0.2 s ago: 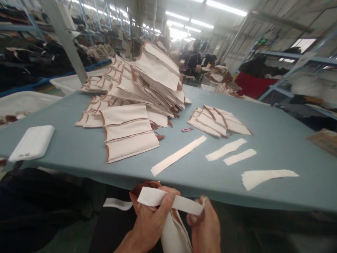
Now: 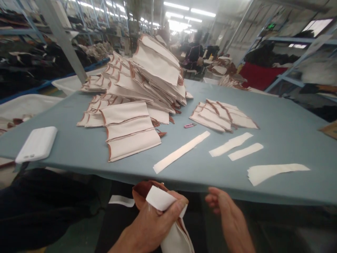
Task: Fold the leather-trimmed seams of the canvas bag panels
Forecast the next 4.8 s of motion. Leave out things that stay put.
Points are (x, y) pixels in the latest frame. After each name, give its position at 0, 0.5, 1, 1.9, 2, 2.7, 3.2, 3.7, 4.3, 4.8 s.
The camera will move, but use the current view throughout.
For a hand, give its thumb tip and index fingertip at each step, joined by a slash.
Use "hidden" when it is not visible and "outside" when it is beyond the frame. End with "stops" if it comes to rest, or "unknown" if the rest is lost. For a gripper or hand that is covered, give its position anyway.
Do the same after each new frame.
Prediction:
cream canvas bag with brown trim: (170, 226) (163, 220) (158, 222) (154, 215) (153, 214) (152, 213) (154, 213) (152, 221) (144, 218) (146, 224)
long white strip: (162, 200) (181, 190) (169, 205) (168, 203) (167, 202) (167, 202) (164, 211) (162, 219) (151, 228) (153, 235)
left hand: (179, 200)/(185, 210) (169, 196)/(176, 198) (165, 202)/(156, 210) (158, 190)/(158, 207) (158, 190)/(156, 207) (158, 192)/(157, 203) (158, 200)/(159, 207) (159, 199)/(156, 212) (148, 212)/(149, 212) (140, 214)/(134, 229)
right hand: (215, 194)/(206, 192) (179, 176)/(178, 186) (169, 192)/(167, 207) (164, 193)/(165, 202) (164, 193)/(165, 200) (163, 194)/(164, 200) (157, 196)/(163, 201) (154, 197)/(160, 205) (157, 216)/(156, 224) (144, 213)/(141, 215)

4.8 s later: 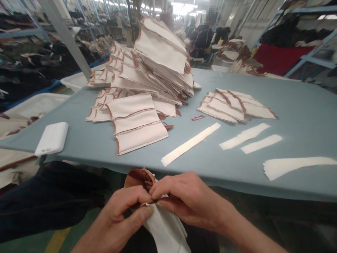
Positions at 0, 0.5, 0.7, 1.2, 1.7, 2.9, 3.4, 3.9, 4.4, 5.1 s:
cream canvas bag with brown trim: (157, 214) (164, 216) (164, 218) (166, 224) (167, 222) (162, 220) (161, 223) (160, 221) (161, 224) (158, 224)
long white strip: (164, 226) (173, 230) (174, 229) (175, 233) (178, 235) (174, 231) (177, 235) (173, 235) (174, 244) (175, 241)
left hand: (150, 205)/(146, 220) (160, 201)/(153, 217) (164, 199)/(154, 215) (164, 200)/(156, 213) (165, 198)/(156, 215) (154, 205)/(162, 211) (157, 208)/(159, 212) (152, 211)/(159, 213) (162, 208)/(155, 220) (158, 211)/(152, 221)
right hand: (155, 205)/(152, 207) (172, 193)/(176, 208) (175, 191)/(176, 204) (177, 195)/(174, 200) (176, 205)/(173, 204) (176, 200)/(169, 203) (177, 206)/(172, 207) (164, 200)/(178, 211) (169, 211)/(173, 221) (172, 208)/(172, 217)

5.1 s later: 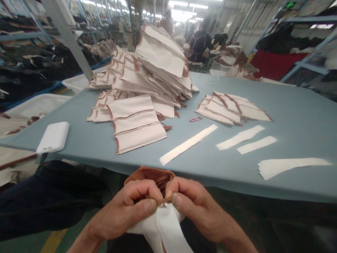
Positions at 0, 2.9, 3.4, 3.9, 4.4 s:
cream canvas bag with brown trim: (136, 124) (101, 159) (172, 185) (178, 184) (171, 183)
left hand: (155, 202)/(149, 214) (70, 114)/(118, 120) (151, 178)/(156, 178) (168, 170)/(170, 180) (167, 175)/(173, 186)
right hand: (168, 199)/(168, 209) (159, 157)/(147, 156) unknown

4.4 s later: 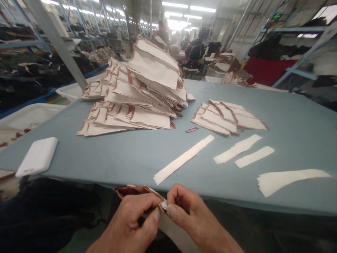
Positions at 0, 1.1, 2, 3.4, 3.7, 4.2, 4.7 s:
cream canvas bag with brown trim: (163, 218) (161, 222) (152, 223) (146, 215) (146, 216) (156, 215) (156, 215)
left hand: (159, 209)/(166, 221) (159, 219)/(167, 236) (154, 211)/(155, 234) (146, 193)/(144, 208) (147, 189)/(148, 190) (157, 191)/(160, 181) (159, 189)/(162, 179)
right hand: (162, 207)/(172, 213) (164, 214)/(174, 216) (168, 236)/(165, 238) (159, 179)/(160, 181) (163, 174)/(163, 182) (166, 169)/(165, 179) (166, 170)/(165, 180)

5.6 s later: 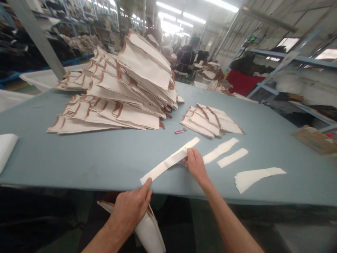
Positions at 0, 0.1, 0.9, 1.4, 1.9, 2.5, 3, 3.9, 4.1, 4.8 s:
cream canvas bag with brown trim: (142, 223) (142, 223) (142, 223) (142, 223) outside outside (143, 248) (142, 243) (143, 236) (140, 234)
long white strip: (179, 156) (182, 151) (189, 140) (196, 130) (165, 193) (148, 215) (170, 204) (159, 232) (160, 240) (156, 222)
left hand: (147, 192)/(150, 180) (146, 191)/(150, 179) (145, 190)/(149, 179) (146, 192)/(148, 181) (147, 223)/(162, 187) (161, 228)/(169, 224) (136, 212)/(141, 232) (140, 214)/(133, 243) (148, 207)/(141, 235) (150, 203)/(137, 230)
right hand: (184, 148)/(183, 153) (190, 140)/(192, 139) unknown

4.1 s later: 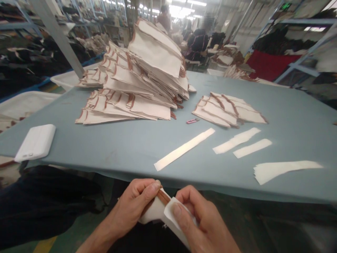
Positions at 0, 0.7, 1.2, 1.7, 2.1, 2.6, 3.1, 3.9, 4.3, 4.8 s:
cream canvas bag with brown trim: (158, 207) (156, 207) (155, 200) (153, 201) (147, 198) (145, 203) (146, 214) (149, 221) (148, 223) (148, 225)
long white strip: (174, 212) (169, 199) (170, 198) (166, 205) (161, 201) (156, 208) (158, 232) (154, 244) (154, 245) (161, 246)
left hand: (162, 184)/(156, 208) (163, 181)/(153, 202) (161, 182)/(157, 204) (157, 199)/(161, 210) (154, 195)/(160, 204) (146, 196)/(151, 208) (147, 204)/(149, 212) (145, 205)/(132, 217) (148, 208)/(134, 218) (145, 206)/(141, 218)
right hand: (171, 201)/(176, 216) (167, 192)/(171, 202) (165, 190)/(169, 200) (161, 195)/(168, 204) (161, 188)/(164, 198) (158, 188)/(161, 205) (161, 194)/(160, 199) (151, 198)/(151, 204) (161, 198)/(156, 205) (156, 208)/(157, 210)

